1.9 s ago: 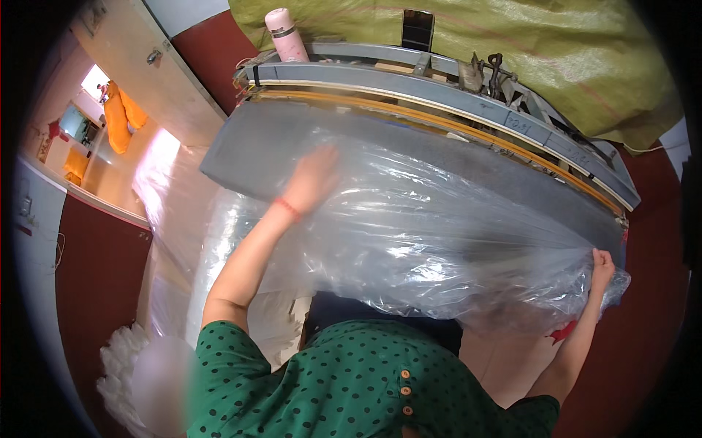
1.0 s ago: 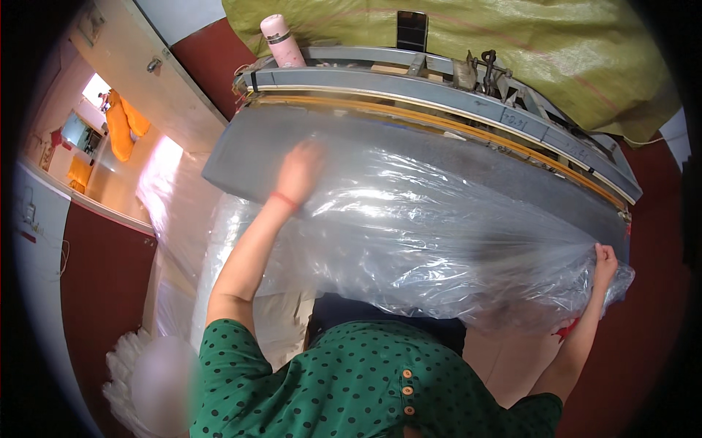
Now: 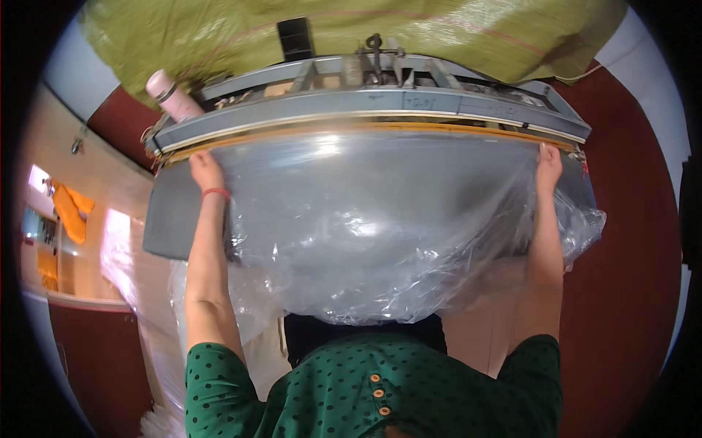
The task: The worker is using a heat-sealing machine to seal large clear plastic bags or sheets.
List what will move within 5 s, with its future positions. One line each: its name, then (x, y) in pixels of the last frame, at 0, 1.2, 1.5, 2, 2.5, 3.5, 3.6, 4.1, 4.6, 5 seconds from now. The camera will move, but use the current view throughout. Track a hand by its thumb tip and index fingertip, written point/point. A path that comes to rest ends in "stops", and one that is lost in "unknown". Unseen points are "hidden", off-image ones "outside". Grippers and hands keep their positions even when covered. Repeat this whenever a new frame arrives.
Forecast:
large clear plastic sheet: (373, 224) (377, 245) (344, 274) (355, 270) (289, 238) (262, 247) (278, 243) (185, 302) (193, 306) (213, 294)
left hand: (203, 150)/(204, 155) (246, 187)/(243, 185) (308, 240)/(313, 223) (276, 298)/(286, 293) (133, 200)/(123, 197) (189, 288)/(189, 285) (181, 298)/(181, 298) (132, 318)/(132, 318) (142, 333)/(141, 332) (107, 347)/(108, 345)
right hand: (542, 145)/(541, 148) (563, 277)/(567, 276) (402, 216)/(400, 179) (459, 108)/(453, 110) (576, 180)/(576, 184) (544, 118)/(549, 112) (497, 101)/(500, 94) (179, 293)/(169, 275) (181, 304)/(173, 286) (211, 232)/(217, 231)

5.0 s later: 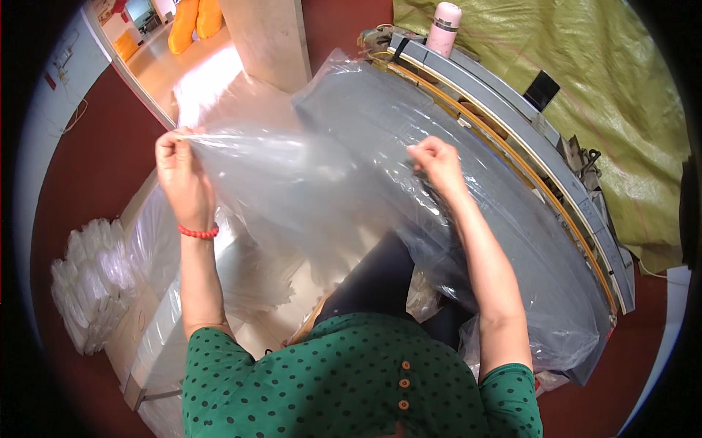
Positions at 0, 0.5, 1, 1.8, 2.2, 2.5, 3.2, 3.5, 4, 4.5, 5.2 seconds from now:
large clear plastic sheet: (395, 203) (405, 202) (407, 209) (409, 202) (406, 179) (384, 173) (528, 282) (536, 293) (537, 290) (530, 303) (510, 275)
left hand: (190, 139)/(193, 139) (263, 171)/(262, 171) (351, 154)/(350, 151) (336, 121)/(338, 117) (172, 80)/(178, 67) (218, 299)/(219, 288) (551, 249)/(550, 241) (565, 254)/(562, 253) (548, 257)/(556, 249) (502, 244)/(500, 238) (367, 162)/(365, 159)
right hand: (405, 152)/(409, 157) (381, 149)/(377, 151) (384, 160)/(391, 165) (378, 199)/(381, 170) (569, 79)/(569, 75) (510, 198)/(502, 195) (566, 291)/(570, 280) (580, 283)/(576, 274) (569, 275)/(567, 274) (587, 330)/(587, 336) (592, 334)/(592, 336)

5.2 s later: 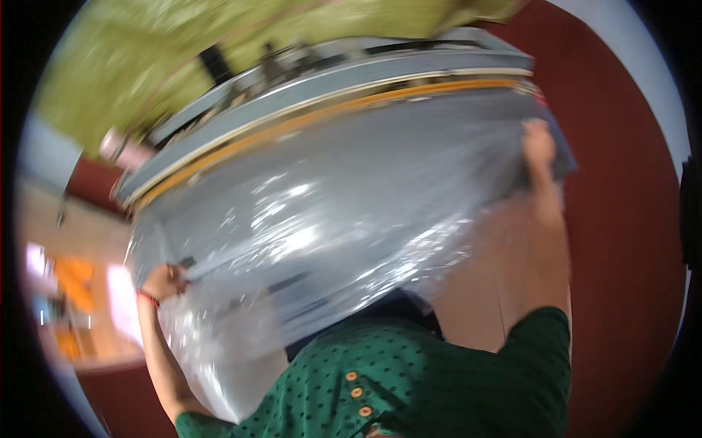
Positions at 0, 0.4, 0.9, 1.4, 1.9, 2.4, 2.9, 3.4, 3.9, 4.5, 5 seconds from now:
large clear plastic sheet: (346, 224) (276, 241) (302, 246) (325, 229) (322, 202) (314, 210) (265, 247) (312, 251) (313, 251) (315, 251) (325, 212)
left hand: (185, 285)/(184, 284) (138, 268)/(126, 256) (193, 244)/(191, 237) (184, 203)/(186, 201) (164, 186)/(166, 190) (158, 192)/(163, 188) (138, 246)/(135, 247) (209, 275)/(191, 263) (214, 266)/(196, 246) (186, 236)/(180, 234) (157, 189)/(161, 192)
right hand: (531, 127)/(535, 128) (544, 123)/(551, 127) (544, 121)/(550, 125) (573, 107)/(566, 106) (477, 80)/(480, 87) (499, 84)/(500, 88) (304, 158)/(309, 149) (526, 128)/(529, 131) (532, 129)/(533, 131) (536, 125)/(537, 127) (494, 84)/(495, 88)

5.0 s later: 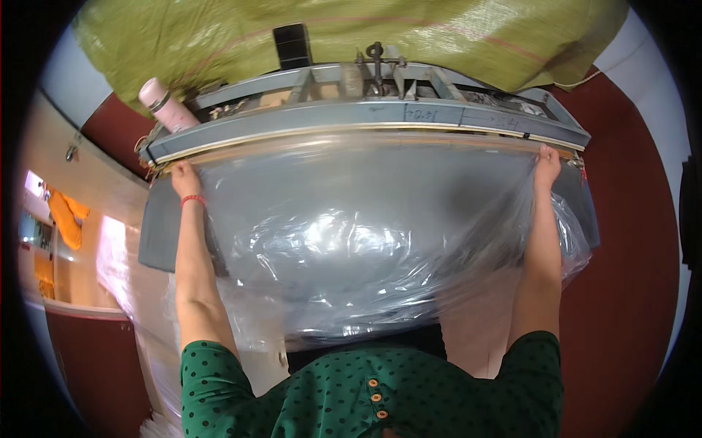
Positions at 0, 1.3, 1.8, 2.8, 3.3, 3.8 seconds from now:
large clear plastic sheet: (367, 235) (386, 268) (287, 271) (311, 287) (300, 296) (373, 279)
left hand: (184, 161)/(186, 165) (330, 339)/(332, 329) (125, 287)/(117, 278) (288, 193)/(271, 188) (312, 210)/(297, 209) (257, 339)/(260, 345)
right hand: (544, 147)/(543, 150) (585, 237)/(581, 231) (378, 159)/(376, 163) (344, 213)/(341, 211) (331, 215)/(327, 205) (594, 224)/(586, 227)

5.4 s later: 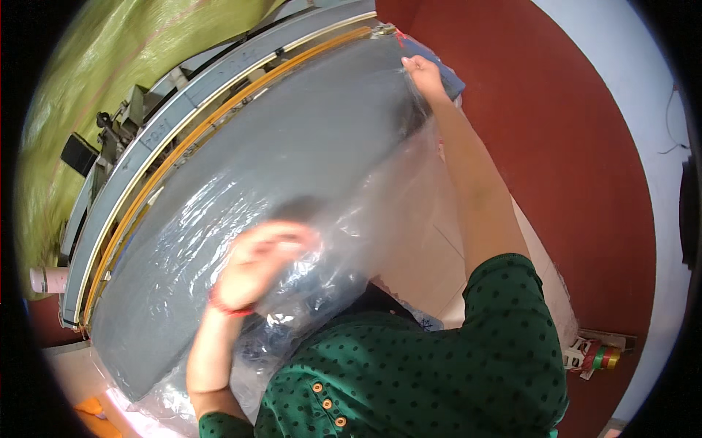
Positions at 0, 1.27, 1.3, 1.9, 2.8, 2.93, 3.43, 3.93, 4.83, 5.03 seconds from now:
large clear plastic sheet: (307, 230) (312, 220) (323, 208) (251, 278) (217, 322) (237, 300) (218, 317) (191, 296) (214, 284) (217, 283)
left hand: (287, 242)/(299, 231) (166, 245)/(165, 205) (118, 283)/(102, 236) (136, 399)/(137, 382) outside (248, 410)/(238, 403) (164, 436)/(161, 427) (92, 358)/(78, 337) (119, 300)/(113, 297) (116, 300)/(113, 301)
right hand: (403, 62)/(407, 69) (402, 58)/(406, 68) (405, 58)/(408, 68) (407, 56)/(411, 62) (412, 51)/(415, 56) (416, 51)/(420, 55) (415, 50)/(418, 55) (423, 54)/(427, 60) (466, 53)/(457, 56) (478, 53)/(472, 53)

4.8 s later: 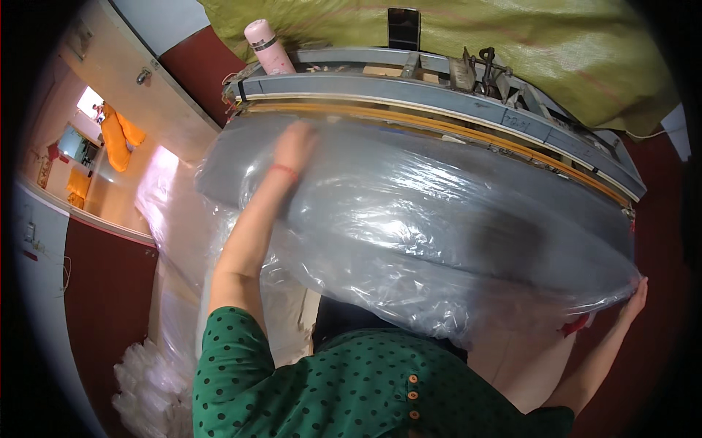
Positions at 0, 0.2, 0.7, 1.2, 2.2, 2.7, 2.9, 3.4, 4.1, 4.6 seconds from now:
large clear plastic sheet: (411, 230) (417, 233) (450, 218) (459, 214) (393, 260) (426, 280) (410, 282) (404, 237) (471, 283) (480, 278)
left hand: (316, 138)/(314, 130) (316, 135)/(311, 131) (261, 114)/(262, 118) (255, 111)/(258, 114) (252, 195)/(253, 187) (297, 297)/(304, 296) (222, 251)/(229, 243) (253, 152)/(240, 137) (512, 250)/(508, 244) (523, 342)/(532, 327)
right hand: (646, 278)/(640, 274) (650, 285)/(647, 281) (621, 203)/(619, 206) (624, 203)/(624, 204) (351, 161)/(355, 128) (612, 240)/(612, 237) (647, 313)/(644, 319) (628, 264)/(630, 270) stops

